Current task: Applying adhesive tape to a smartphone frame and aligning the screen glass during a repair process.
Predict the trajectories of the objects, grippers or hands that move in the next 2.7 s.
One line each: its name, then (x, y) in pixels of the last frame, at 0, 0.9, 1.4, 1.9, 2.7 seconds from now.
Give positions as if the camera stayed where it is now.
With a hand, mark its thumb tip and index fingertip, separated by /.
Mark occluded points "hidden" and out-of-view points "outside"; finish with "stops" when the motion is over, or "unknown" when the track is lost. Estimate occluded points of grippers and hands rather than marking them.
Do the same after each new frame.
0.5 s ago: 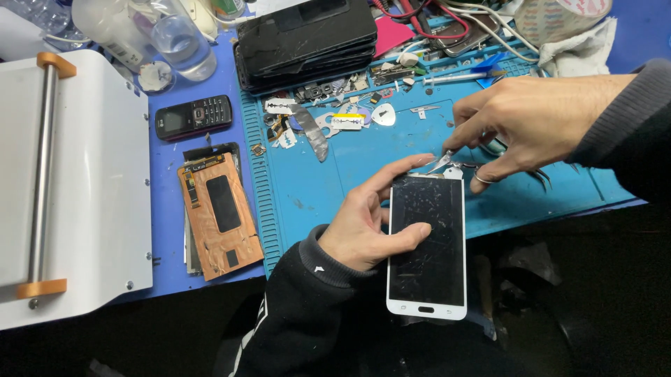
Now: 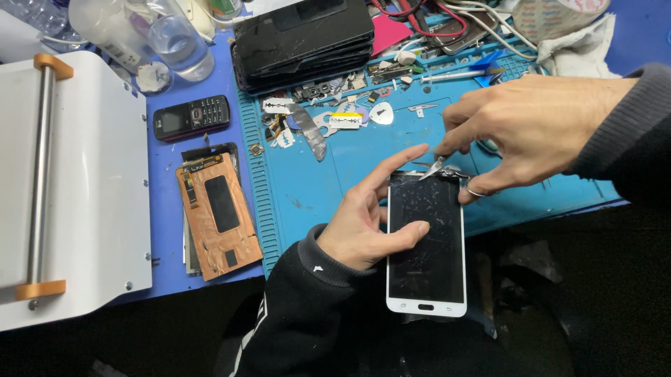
left hand: (421, 233)/(424, 148) (422, 232)/(414, 143) (421, 231)/(401, 133) (421, 234)/(411, 138) (420, 232)/(408, 144)
right hand: (472, 196)/(451, 155) (446, 155)/(418, 123) (448, 135)/(442, 124) (446, 133)/(445, 127) (454, 142)/(460, 136)

